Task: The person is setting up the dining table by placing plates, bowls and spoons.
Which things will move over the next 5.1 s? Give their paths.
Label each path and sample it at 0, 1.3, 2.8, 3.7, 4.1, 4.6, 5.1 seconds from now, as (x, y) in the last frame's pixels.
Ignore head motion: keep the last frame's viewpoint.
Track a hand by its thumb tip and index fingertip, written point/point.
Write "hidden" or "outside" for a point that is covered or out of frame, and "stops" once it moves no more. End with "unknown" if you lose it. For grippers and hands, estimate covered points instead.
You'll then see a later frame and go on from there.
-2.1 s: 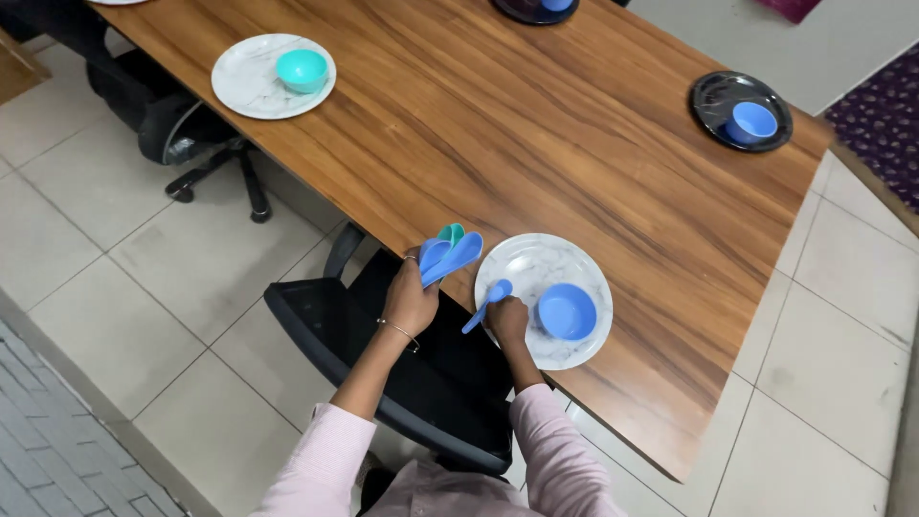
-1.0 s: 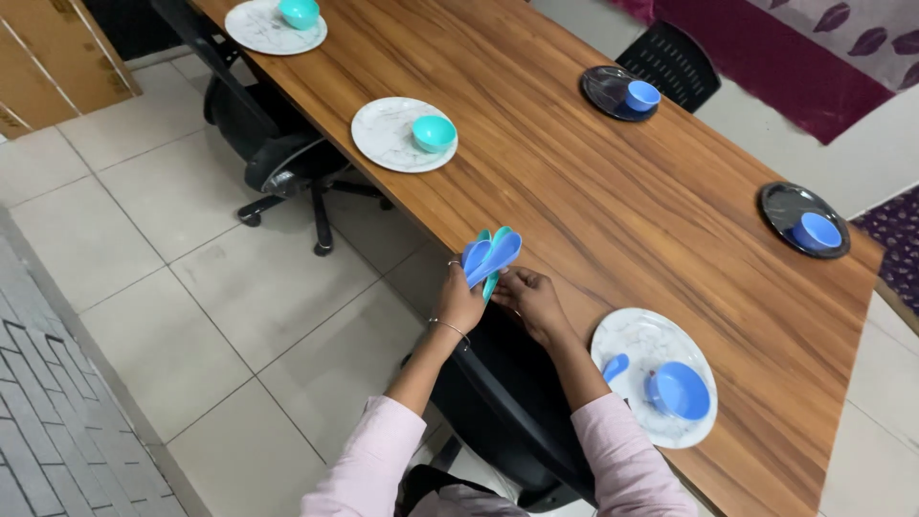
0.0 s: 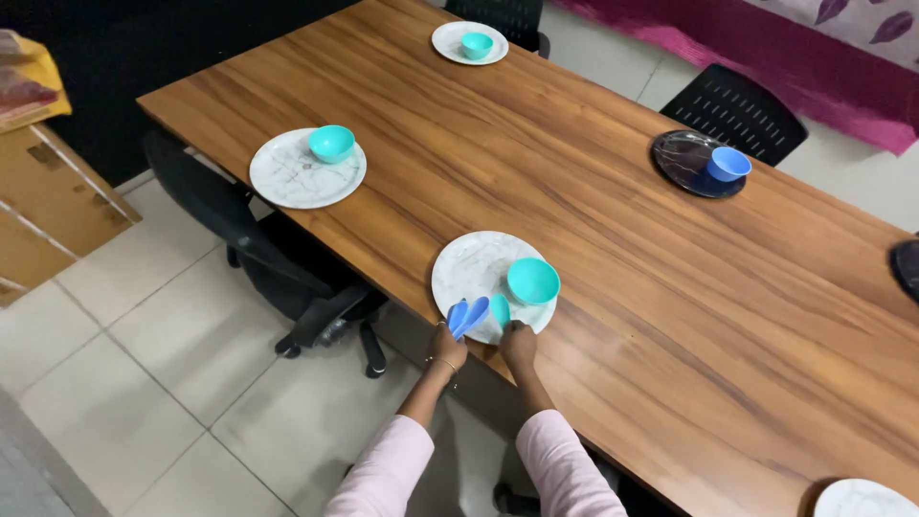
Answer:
teal plastic spoon: (501, 312) (527, 321) stops
teal plastic spoon: hidden (478, 266) (357, 199) (369, 206) stops
blue plastic spoon: hidden hidden hidden hidden (204, 81) (235, 63) (273, 46)
bunch of plastic spoons: (465, 317) (477, 284) (269, 165) (228, 123) (149, 84) (186, 54) (264, 44)
left hand: (460, 339)/(446, 326) (474, 294)/(470, 294) (268, 175)/(270, 180) (226, 127)/(239, 136) (141, 94)/(155, 98) (178, 60)/(189, 67) (254, 45)/(259, 55)
right hand: (508, 325)/(505, 330) (475, 298)/(466, 297) (371, 202)/(381, 206) (205, 127)/(209, 125) (208, 93)/(215, 97) (237, 74)/(244, 79) (271, 53)/(278, 60)

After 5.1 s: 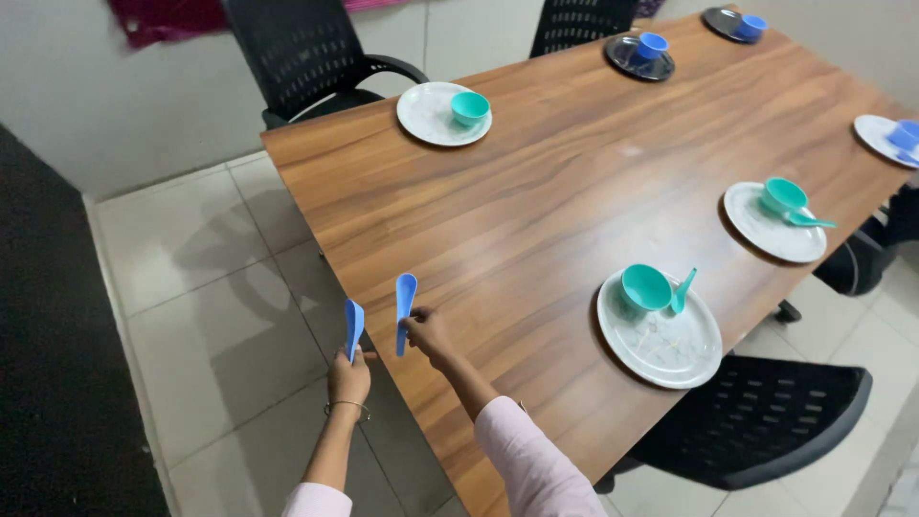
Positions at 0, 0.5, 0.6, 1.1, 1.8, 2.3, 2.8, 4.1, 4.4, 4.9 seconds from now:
blue plastic spoon: (404, 309) (384, 232) (385, 215) (408, 137) (438, 139) (433, 117) stops
bunch of plastic spoons: (353, 329) (276, 262) (260, 249) (285, 162) (391, 123) (410, 120) (393, 104) (391, 7) outside (478, 14)
left hand: (356, 343)/(360, 346) (274, 275)/(282, 283) (259, 262)/(267, 270) (278, 175)/(281, 181) (386, 129)/(379, 132) (397, 124)/(396, 125) (340, 84)/(343, 88) outside outside outside
right hand: (402, 319)/(402, 318) (381, 238)/(380, 244) (383, 219)/(382, 225) (405, 142)/(404, 148) (437, 140)/(434, 147) (405, 118)/(398, 123) (393, 101)/(387, 106) (392, 4)/(390, 11) outside (479, 11)/(473, 17)

